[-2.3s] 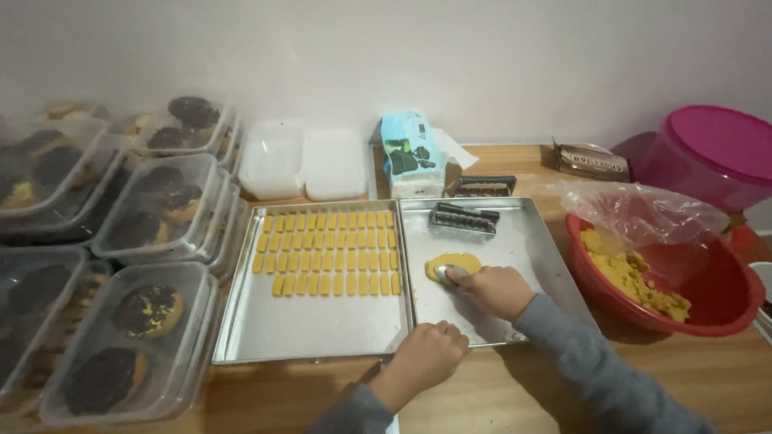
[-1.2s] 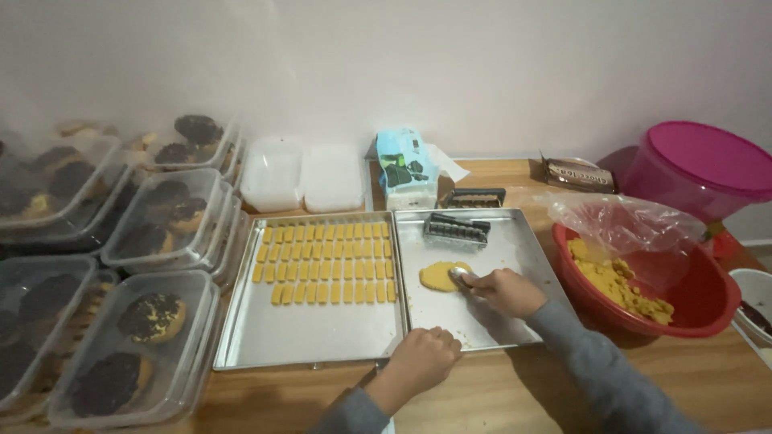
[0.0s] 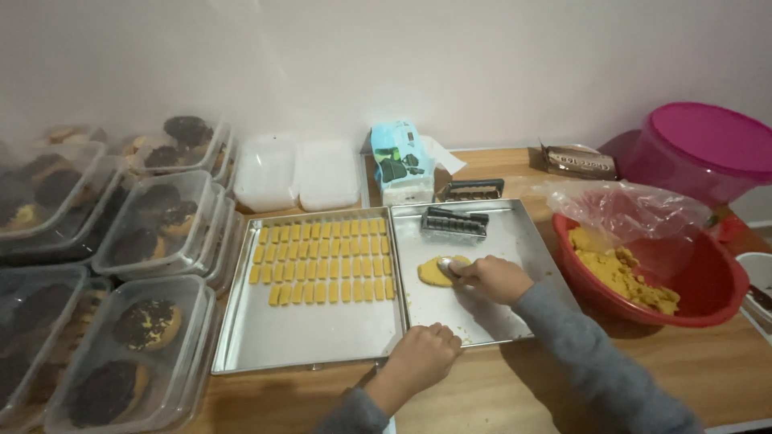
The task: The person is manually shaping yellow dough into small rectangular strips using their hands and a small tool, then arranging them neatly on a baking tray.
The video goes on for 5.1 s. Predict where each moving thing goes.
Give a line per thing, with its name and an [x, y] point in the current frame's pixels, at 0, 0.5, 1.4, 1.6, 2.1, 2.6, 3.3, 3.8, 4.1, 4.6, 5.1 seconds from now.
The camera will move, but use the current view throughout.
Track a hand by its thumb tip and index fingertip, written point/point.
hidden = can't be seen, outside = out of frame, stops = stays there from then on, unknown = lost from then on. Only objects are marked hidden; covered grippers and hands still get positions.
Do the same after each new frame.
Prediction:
metal spoon: [449, 266] [454, 264] [425, 273] [426, 273] [432, 277] [446, 279] [459, 265] [442, 264] [443, 263] [432, 269] [449, 268]
right hand: [461, 285]/[459, 283] [462, 274]/[453, 264] [437, 285]/[428, 275] [433, 280]/[450, 291] [446, 289]/[435, 276] [461, 296]/[447, 275] [470, 279]/[460, 264] [455, 281]/[445, 267] [450, 273]/[445, 270] [448, 282]/[435, 264] [460, 285]/[450, 273]

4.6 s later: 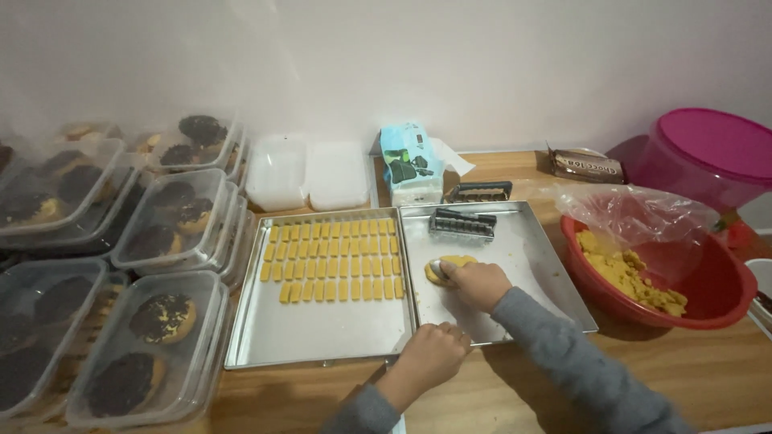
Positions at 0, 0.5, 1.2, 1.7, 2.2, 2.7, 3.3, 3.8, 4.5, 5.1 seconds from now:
metal spoon: [440, 269] [457, 268] [454, 275] [438, 276] [457, 275] [472, 268] [462, 264] [460, 258] [441, 267] [434, 273]
right hand: [456, 282]/[443, 264] [468, 285]/[458, 273] [468, 292]/[459, 275] [455, 291]/[441, 272] [476, 292]/[458, 272] [486, 281]/[473, 269] [482, 277]/[460, 261] [476, 268]/[458, 257] [456, 282]/[442, 265] [451, 287]/[436, 270]

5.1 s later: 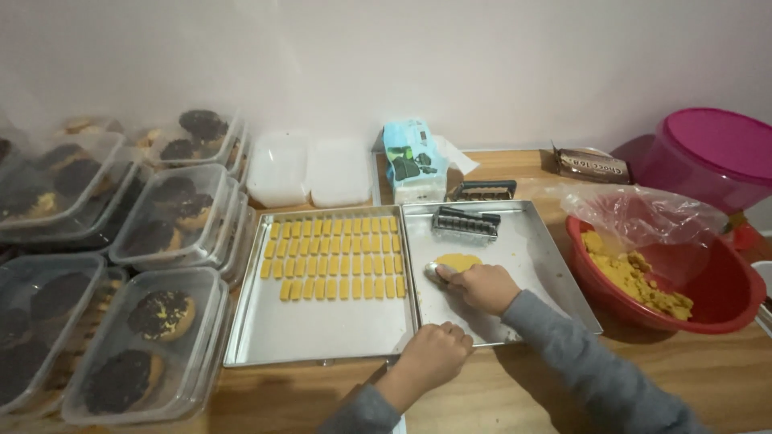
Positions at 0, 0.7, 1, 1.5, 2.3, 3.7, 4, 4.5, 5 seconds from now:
metal spoon: [435, 272] [452, 277] [465, 273] [475, 266] [468, 263] [437, 271] [436, 274] [455, 277] [466, 274]
right hand: [453, 286]/[438, 269] [466, 291]/[454, 277] [482, 288]/[466, 272] [488, 279]/[475, 267] [484, 275]/[470, 259] [450, 285]/[439, 272] [444, 287]/[436, 276] [469, 294]/[456, 278] [482, 289]/[467, 271]

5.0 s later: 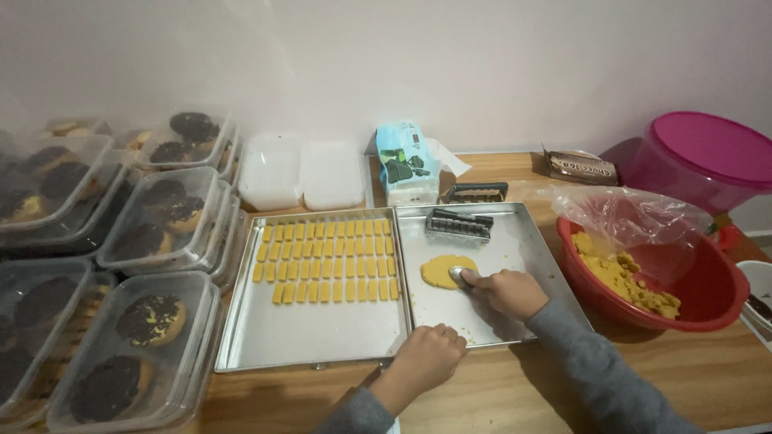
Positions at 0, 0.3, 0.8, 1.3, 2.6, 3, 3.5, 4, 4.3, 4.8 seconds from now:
metal spoon: [460, 276] [477, 263] [488, 253] [506, 256] hidden hidden [504, 242] stops
multi-slot dough cutter with black handle: [458, 227] [458, 227] [458, 227] [458, 227] [463, 228] [461, 263] stops
right hand: [475, 291]/[461, 274] [486, 280]/[474, 262] [498, 271]/[486, 253] [511, 265]/[502, 252] [486, 226]/[475, 216] [490, 262]/[470, 249] stops

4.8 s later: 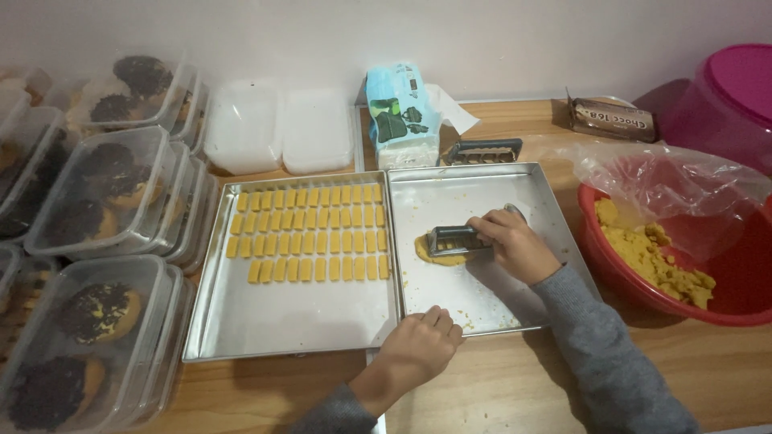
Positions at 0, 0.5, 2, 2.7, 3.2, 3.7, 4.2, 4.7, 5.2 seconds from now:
left hand: [439, 335]/[442, 340] [445, 334]/[444, 339] [457, 336]/[442, 342] stops
right hand: [492, 237]/[472, 225] [487, 234]/[470, 224] [440, 212]/[466, 238] [443, 219]/[455, 224] [441, 213]/[457, 236] [438, 207]/[454, 235] [438, 211]/[456, 240] [454, 231]/[454, 228] [464, 228]/[456, 223]

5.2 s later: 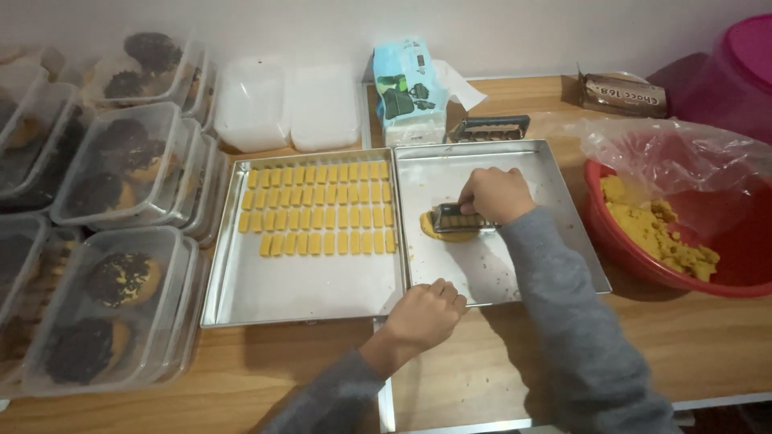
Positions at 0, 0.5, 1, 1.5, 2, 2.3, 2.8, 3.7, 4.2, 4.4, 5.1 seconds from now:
metal spoon: [530, 213] [530, 213] [530, 213] hidden hidden hidden [539, 210] [552, 159] [531, 172] [524, 173] [511, 175]
multi-slot dough cutter with black handle: [467, 218] [465, 218] [469, 218] [464, 168] [444, 170] stops
right hand: [471, 205]/[463, 200] [464, 211]/[464, 203] [469, 205]/[460, 206] [464, 158]/[464, 169] [441, 162]/[446, 171] [473, 161]/[471, 139] [544, 223]/[543, 211] [500, 169]/[505, 165] [490, 180]/[491, 174] stops

